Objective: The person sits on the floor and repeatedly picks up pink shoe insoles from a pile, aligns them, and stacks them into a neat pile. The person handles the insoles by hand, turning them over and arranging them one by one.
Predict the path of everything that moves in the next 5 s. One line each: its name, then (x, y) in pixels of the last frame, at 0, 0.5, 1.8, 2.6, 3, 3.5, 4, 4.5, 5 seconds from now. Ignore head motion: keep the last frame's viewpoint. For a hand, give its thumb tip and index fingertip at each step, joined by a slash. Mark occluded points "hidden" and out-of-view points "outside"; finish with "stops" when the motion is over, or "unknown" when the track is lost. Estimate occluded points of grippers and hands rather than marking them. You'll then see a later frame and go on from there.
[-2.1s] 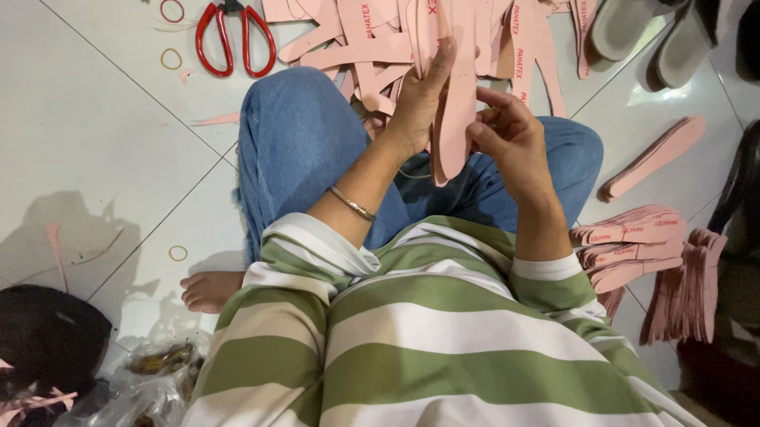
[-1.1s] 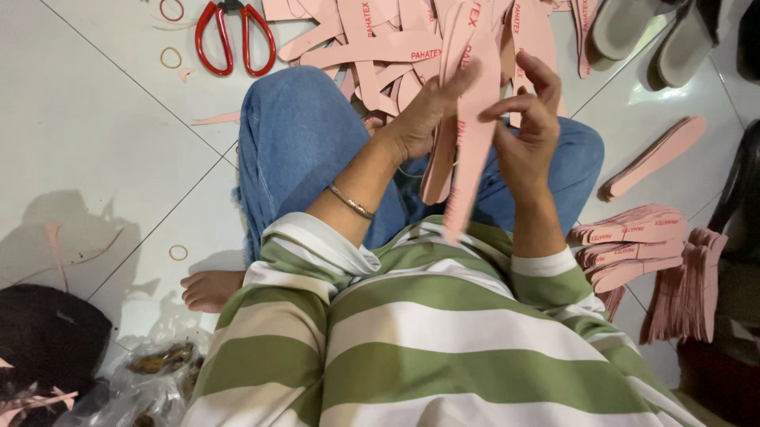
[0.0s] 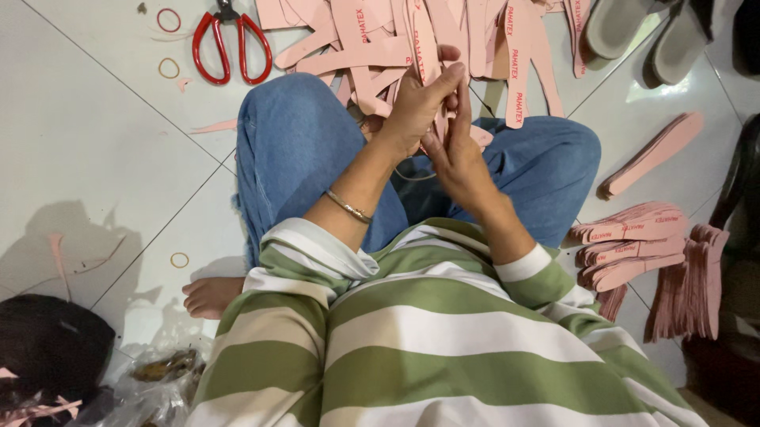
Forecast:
stack of pink insoles: (430, 69) (442, 146) (381, 70) (334, 82) (326, 90) (346, 84) (384, 106) (395, 111) (384, 106)
bunch of loose pink insoles: hidden hidden (486, 47) (415, 79) (389, 81) (420, 79) hidden hidden hidden
pink insole: hidden hidden hidden hidden hidden hidden (409, 120) (424, 130) (421, 133)
left hand: (456, 71)/(457, 59) (476, 155)/(483, 142) (403, 61)/(408, 65) (345, 63)/(346, 58) (335, 73)/(335, 67) (376, 82)/(372, 75) (415, 104)/(413, 100) (428, 115)/(423, 106) (416, 100)/(417, 95)
right hand: (422, 133)/(462, 77) (492, 135)/(483, 88) (473, 57)/(496, 33) (420, 101)/(440, 86) (414, 105)/(419, 94) (431, 115)/(446, 97) (462, 133)/(454, 125) (437, 161)/(464, 131) (445, 153)/(435, 137)

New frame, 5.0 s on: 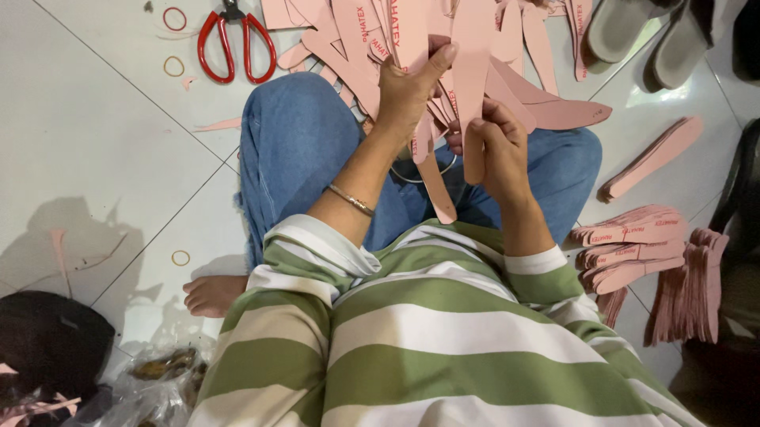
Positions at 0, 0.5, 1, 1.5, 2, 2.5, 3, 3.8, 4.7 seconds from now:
stack of pink insoles: (411, 59) (377, 39) (394, 55) (444, 76) (433, 74) (371, 61) (349, 59) (360, 51) (381, 46)
pink insole: (470, 71) (448, 36) (468, 45) (499, 119) (460, 125) (393, 134) stops
pink insole: hidden hidden hidden hidden hidden hidden hidden (477, 10) (482, 51)
left hand: (451, 51)/(451, 48) (402, 12)/(402, 15) (425, 42)/(426, 42) (474, 82)/(473, 86) (464, 82)/(464, 85) (394, 40)/(393, 41) (368, 44)/(367, 38) (381, 38)/(382, 31) (415, 42)/(414, 39)
right hand: (478, 121)/(467, 103) (487, 117)/(481, 81) (526, 82)/(519, 78) (509, 97)/(506, 90) (468, 107)/(466, 103) (448, 109)/(442, 101) (427, 88)/(434, 59) (464, 56)/(460, 47) (493, 62)/(496, 58)

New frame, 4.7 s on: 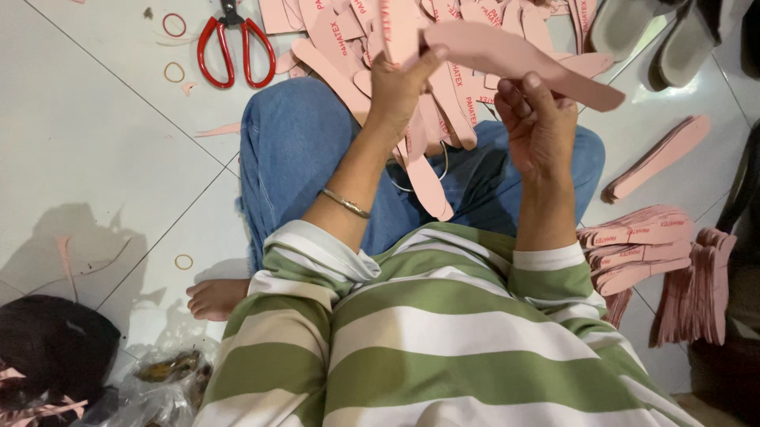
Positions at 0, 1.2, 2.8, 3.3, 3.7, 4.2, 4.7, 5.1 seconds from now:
stack of pink insoles: (401, 57) (348, 58) (345, 92) (355, 94) (354, 93) (340, 85) (349, 93) (351, 91)
pink insole: hidden hidden (389, 145) (400, 147) (467, 84) hidden hidden hidden
left hand: (441, 51)/(439, 48) (368, 35)/(360, 23) (346, 60)/(344, 79) (357, 65)/(347, 88) (354, 61)/(357, 79) (362, 61)/(351, 50) (371, 71)/(361, 60) (374, 69)/(367, 62)
right hand: (533, 76)/(535, 70) (419, 136)/(455, 80) (501, 68)/(507, 69) (394, 154)/(401, 117) (499, 95)/(501, 81) (415, 93)/(441, 16) (445, 83)/(447, 18) (441, 79)/(450, 25)

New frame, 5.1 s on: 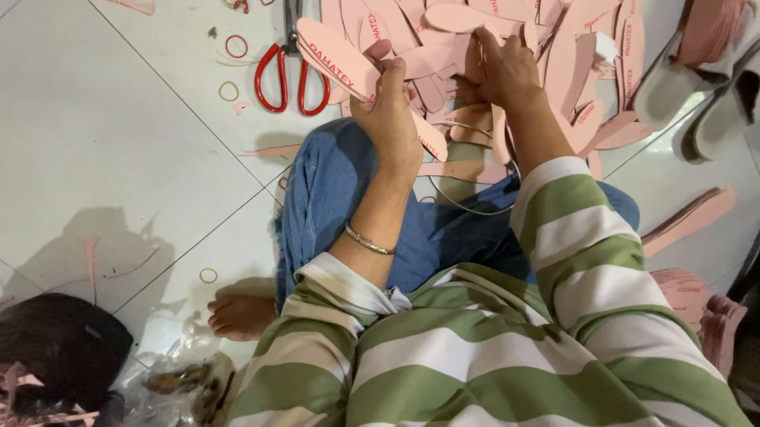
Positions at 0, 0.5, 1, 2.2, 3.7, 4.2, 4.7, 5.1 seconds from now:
stack of pink insoles: (368, 85) (365, 81) (361, 83) (356, 82) (349, 74) (349, 68) stops
bunch of loose pink insoles: (558, 71) (572, 80) (611, 104) (537, 99) (523, 95) (530, 83) hidden hidden
left hand: (399, 62)/(391, 53) (395, 61)/(386, 52) (391, 65)/(380, 49) (385, 66)/(375, 51) (378, 56)/(367, 41) (378, 50)/(368, 36) (380, 47)/(368, 30) (382, 46)/(370, 34)
right hand: (466, 86)/(482, 28) (565, 54)/(573, 42) (673, 89)/(706, 56) (577, 103)/(587, 98) (544, 112)/(539, 106) (466, 135)/(482, 96) (484, 114)/(501, 80) (425, 131)/(387, 68)

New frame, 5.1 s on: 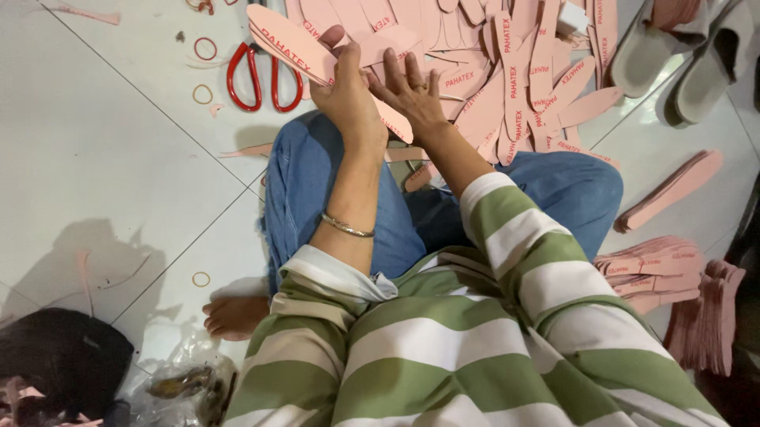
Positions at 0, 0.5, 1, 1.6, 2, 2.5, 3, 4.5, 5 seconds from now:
stack of pink insoles: (327, 69) (292, 76) (287, 82) (290, 80) (293, 76) (294, 70) (290, 60) (403, 70) (412, 71)
bunch of loose pink insoles: hidden (394, 45) (396, 47) (464, 32) (557, 52) (543, 59) (543, 59) hidden hidden
pink insole: hidden hidden hidden hidden (397, 41) (402, 30) (389, 27) hidden hidden
pink insole: hidden hidden hidden hidden hidden hidden hidden (495, 60) (523, 50)
left hand: (351, 46)/(339, 36) (312, 40)/(294, 26) (304, 43)/(287, 29) (307, 41)/(293, 31) (315, 43)/(302, 29) (320, 37)/(306, 24) (315, 28)/(305, 19) (414, 55)/(418, 33) (426, 58)/(431, 51)
right hand: (409, 127)/(364, 68) (416, 116)/(414, 76) (406, 104)/(404, 42) (476, 43)/(478, 21) (565, 65)/(612, 13) (365, 76)/(414, 48) (377, 87)/(400, 86) (490, 118)/(512, 94) (515, 85)/(506, 76)

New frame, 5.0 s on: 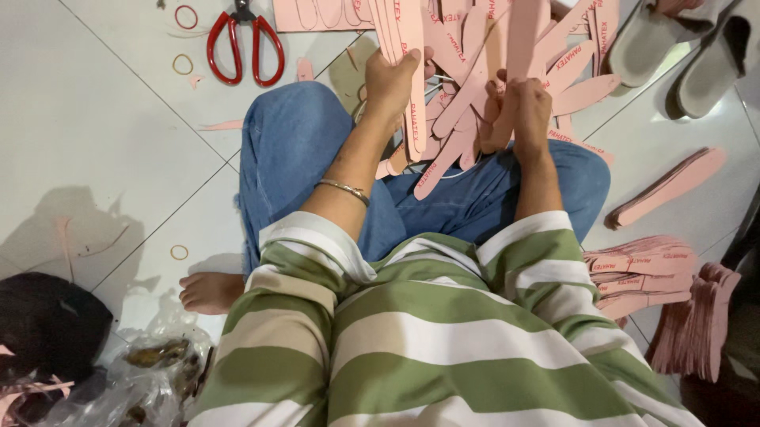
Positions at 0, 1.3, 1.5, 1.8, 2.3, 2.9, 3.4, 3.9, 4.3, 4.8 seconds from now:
stack of pink insoles: (406, 57) (433, 83) (425, 72) (411, 63) (415, 65) (392, 59) (396, 59) (377, 40) (445, 78) (417, 69)
pink insole: (522, 42) (470, 103) (453, 88) (441, 68) (452, 64) hidden hidden hidden hidden hidden
pink insole: hidden hidden (497, 61) (503, 52) (563, 52) (478, 32) (443, 62) hidden hidden hidden
pair of pink insoles: hidden hidden hidden hidden hidden hidden (478, 49) (497, 85) (476, 97) (468, 69)
left hand: (421, 44)/(427, 37) (464, 99)/(461, 78) (451, 83)/(440, 63) (432, 67)/(427, 47) (439, 68)/(435, 53) (420, 52)/(408, 32) (425, 36)/(417, 30) (408, 18)/(405, 19) (463, 97)/(462, 85) (447, 69)/(445, 51)
right hand: (512, 77)/(504, 68) (481, 109)/(472, 97) (493, 88)/(506, 63) (460, 110)/(511, 53) (530, 76)/(544, 64) (476, 94)/(496, 67) (500, 79)/(510, 73) (514, 90)/(513, 87) (488, 91)/(487, 88) (476, 93)/(486, 79)

